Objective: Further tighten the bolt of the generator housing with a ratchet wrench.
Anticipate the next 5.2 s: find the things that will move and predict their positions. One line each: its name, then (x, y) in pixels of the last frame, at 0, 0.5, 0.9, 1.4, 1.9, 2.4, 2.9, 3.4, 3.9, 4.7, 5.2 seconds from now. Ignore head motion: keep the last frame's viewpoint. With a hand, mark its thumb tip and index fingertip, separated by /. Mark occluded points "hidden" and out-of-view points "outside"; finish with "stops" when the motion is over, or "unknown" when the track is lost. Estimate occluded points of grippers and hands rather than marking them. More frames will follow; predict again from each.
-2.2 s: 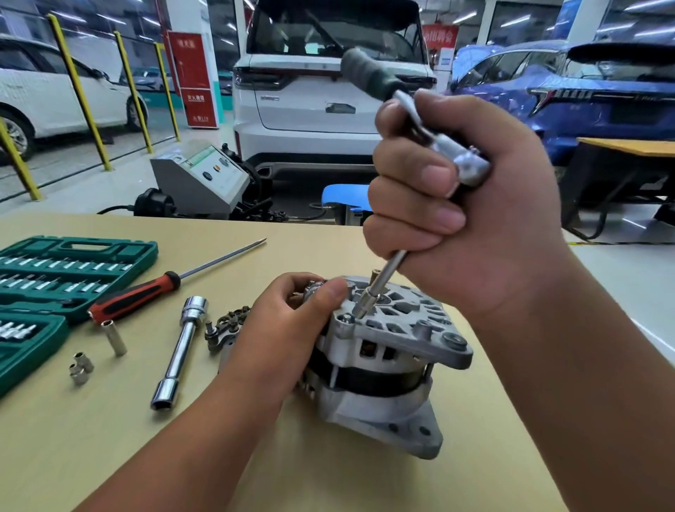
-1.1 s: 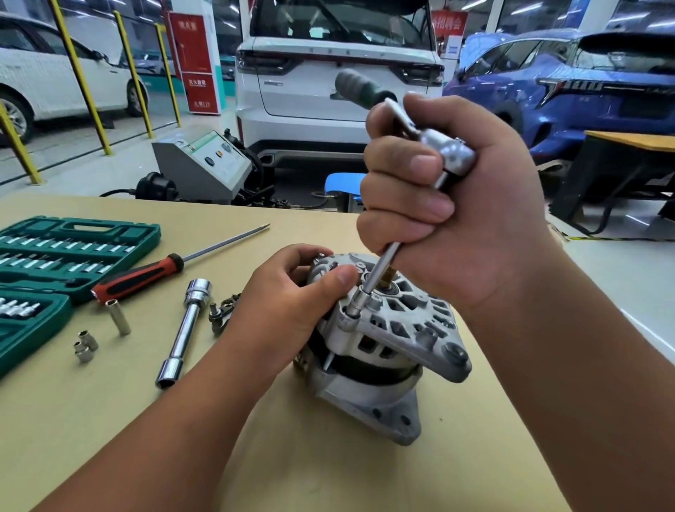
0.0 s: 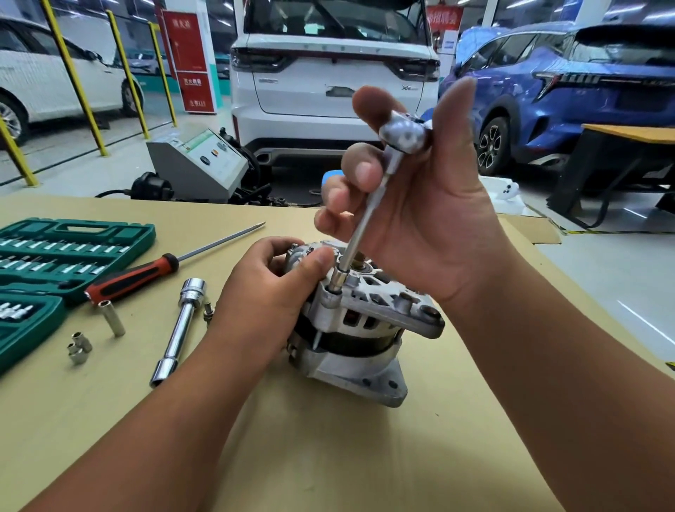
ratchet wrench with green-grey handle and extension: (402, 135) (395, 136) (404, 127) (364, 100) (408, 165) (424, 163) (440, 174) (405, 148) (444, 207) (346, 115) (363, 122)
silver generator (alternator): (356, 320) (357, 326) (353, 325) (356, 321) (366, 332) (365, 332) (360, 336) (351, 328) (357, 337) (355, 323) (362, 325)
left hand: (327, 247)/(312, 246) (335, 255)/(316, 238) (332, 253)/(315, 241) (333, 242)/(313, 237) (357, 274)/(329, 244) (354, 275)/(327, 244) (354, 271)/(327, 243) (322, 242)/(315, 227) (353, 361)/(340, 235) (356, 320)/(327, 226) (366, 347)/(338, 226)
right hand: (439, 90)/(341, 109) (408, 96)/(367, 91) (381, 138)/(368, 107) (355, 101)/(324, 132) (374, 150)/(340, 91) (378, 127)/(393, 126) (384, 134)/(341, 141) (422, 101)/(359, 102) (360, 128)/(341, 124) (331, 143)/(320, 109) (376, 125)/(341, 67)

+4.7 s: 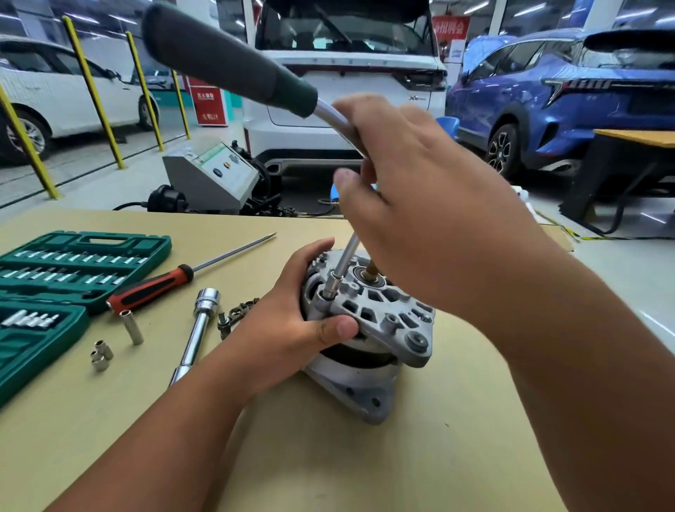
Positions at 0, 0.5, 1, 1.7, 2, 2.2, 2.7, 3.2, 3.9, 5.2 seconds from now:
ratchet wrench with green-grey handle and extension: (353, 137) (369, 143) (398, 172) (403, 181) (404, 189) (390, 175) (428, 151) (408, 167) (413, 170) (417, 179)
silver generator (alternator): (364, 333) (370, 334) (366, 332) (373, 341) (376, 342) (373, 341) (366, 314) (366, 316) (365, 307) (363, 310)
left hand: (364, 330)/(336, 238) (374, 357)/(347, 238) (374, 342)/(342, 238) (379, 364)/(357, 244) (377, 370)/(361, 250) (385, 374)/(366, 256) (386, 302)/(342, 246) (396, 331)/(346, 244) (392, 324)/(341, 236) (383, 329)/(344, 237)
right hand: (340, 163)/(329, 132) (382, 145)/(349, 92) (377, 154)/(326, 159) (382, 165)/(315, 164) (376, 165)/(336, 174) (372, 152)/(344, 160) (417, 116)/(404, 141) (397, 148)/(356, 151) (397, 153)/(373, 159) (404, 169)/(381, 177)

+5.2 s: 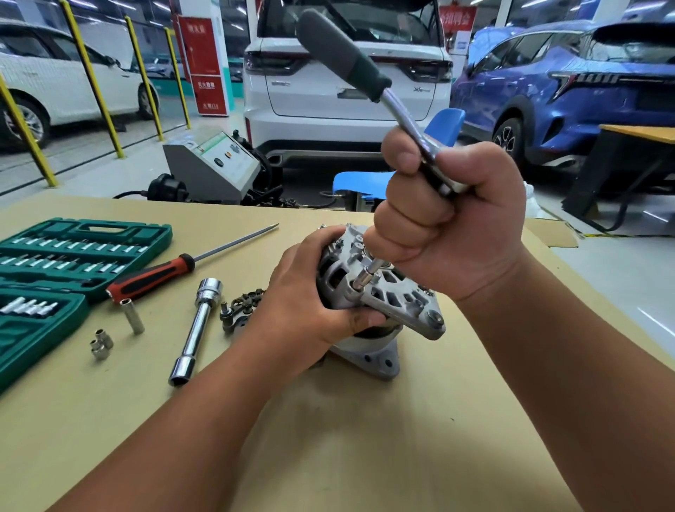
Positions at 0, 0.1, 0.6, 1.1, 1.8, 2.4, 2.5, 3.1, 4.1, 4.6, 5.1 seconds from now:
ratchet wrench with green-grey handle and extension: (432, 164) (428, 160) (422, 160) (427, 154) (449, 172) (432, 161) (408, 164) (415, 166) (435, 163) (421, 159) (458, 172)
right hand: (419, 152)/(394, 161) (416, 147)/(405, 159) (397, 135)/(408, 157) (413, 125)/(415, 156) (454, 129)/(388, 118) (390, 154)/(378, 142) (391, 160)/(367, 145) (384, 174)/(431, 214) (413, 121)/(415, 136) (426, 129)/(411, 121) (414, 136)/(402, 119)

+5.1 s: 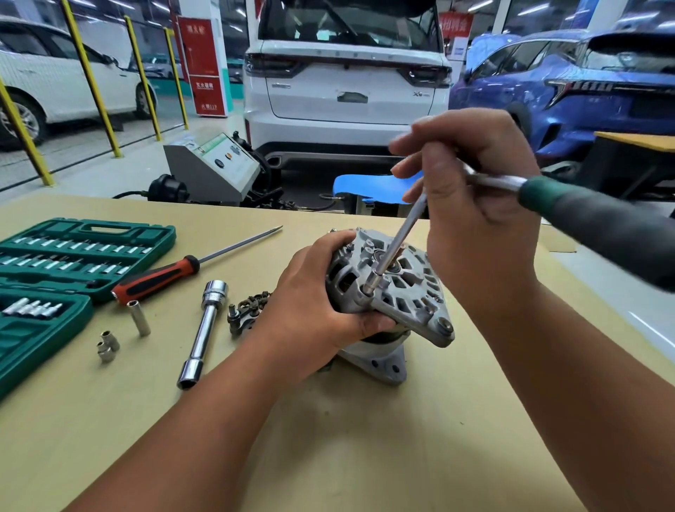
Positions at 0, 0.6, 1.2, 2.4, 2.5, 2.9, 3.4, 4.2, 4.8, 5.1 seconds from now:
ratchet wrench with green-grey handle and extension: (475, 178) (445, 173) (451, 172) (414, 165) (421, 167) (468, 192) (440, 168) (438, 162) (424, 170) (424, 193)
right hand: (431, 143)/(422, 126) (433, 183)/(422, 183) (407, 142)/(392, 134) (396, 163)/(368, 140) (392, 178)/(385, 158) (428, 236)/(378, 165) (406, 141)/(402, 98) (454, 131)/(415, 137) (406, 184)/(405, 175) (367, 178)/(382, 214)

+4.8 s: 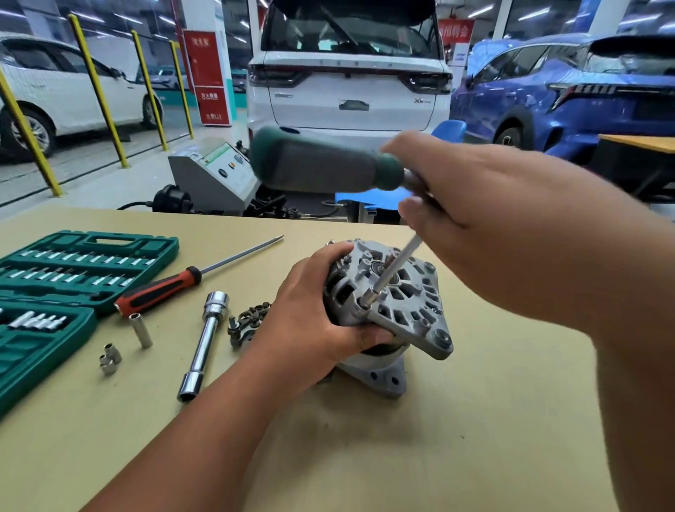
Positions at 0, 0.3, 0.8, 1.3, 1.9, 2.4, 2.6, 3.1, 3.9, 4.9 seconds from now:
ratchet wrench with green-grey handle and extension: (417, 186) (416, 210) (458, 190) (458, 198) (452, 190) (541, 127) (477, 153) (517, 196) (530, 215) (551, 261)
right hand: (400, 200)/(398, 192) (357, 198)/(376, 230) (417, 149)/(418, 145) (453, 156)/(388, 139) (369, 188)/(349, 187) (451, 109)/(463, 138) (479, 98)/(451, 142) (469, 158)/(456, 163) (478, 175)/(457, 177) (540, 205)/(509, 210)

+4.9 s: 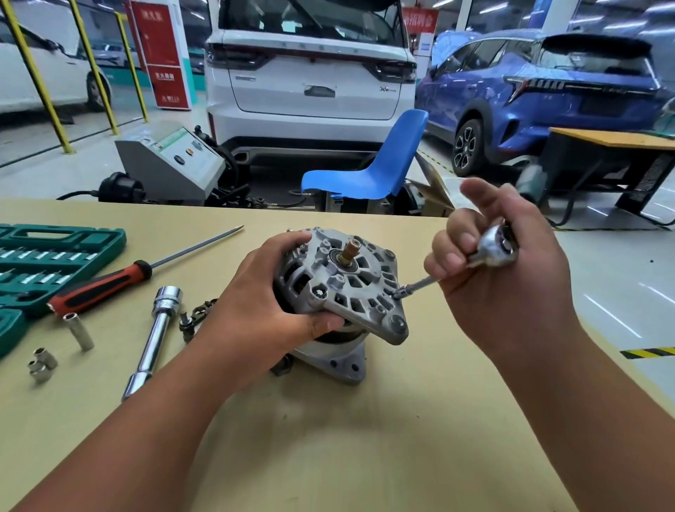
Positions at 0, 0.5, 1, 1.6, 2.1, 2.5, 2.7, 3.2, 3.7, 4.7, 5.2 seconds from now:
ratchet wrench with green-grey handle and extension: (496, 245) (539, 249) (501, 217) (490, 235) (515, 231) (506, 223) (498, 226) (497, 218) (491, 205) (500, 217) (498, 211)
silver generator (alternator): (339, 303) (350, 314) stops
left hand: (345, 328)/(317, 232) (350, 346)/(331, 243) (351, 344)/(334, 244) (352, 343)/(332, 242) (352, 340)/(334, 246) (363, 346)/(334, 244) (361, 343)/(332, 242) (357, 344)/(334, 242) (361, 344)/(334, 241) (359, 341)/(330, 243) (355, 346)/(336, 246)
right hand: (486, 191)/(457, 195) (524, 203)/(502, 216) (503, 211)/(487, 191) (479, 227)/(464, 197) (495, 251)/(459, 197) (472, 207)/(473, 233) (470, 224)/(450, 198) (513, 176)/(479, 200) (495, 186)/(477, 168) (486, 199)/(468, 193) (499, 193)/(481, 183)

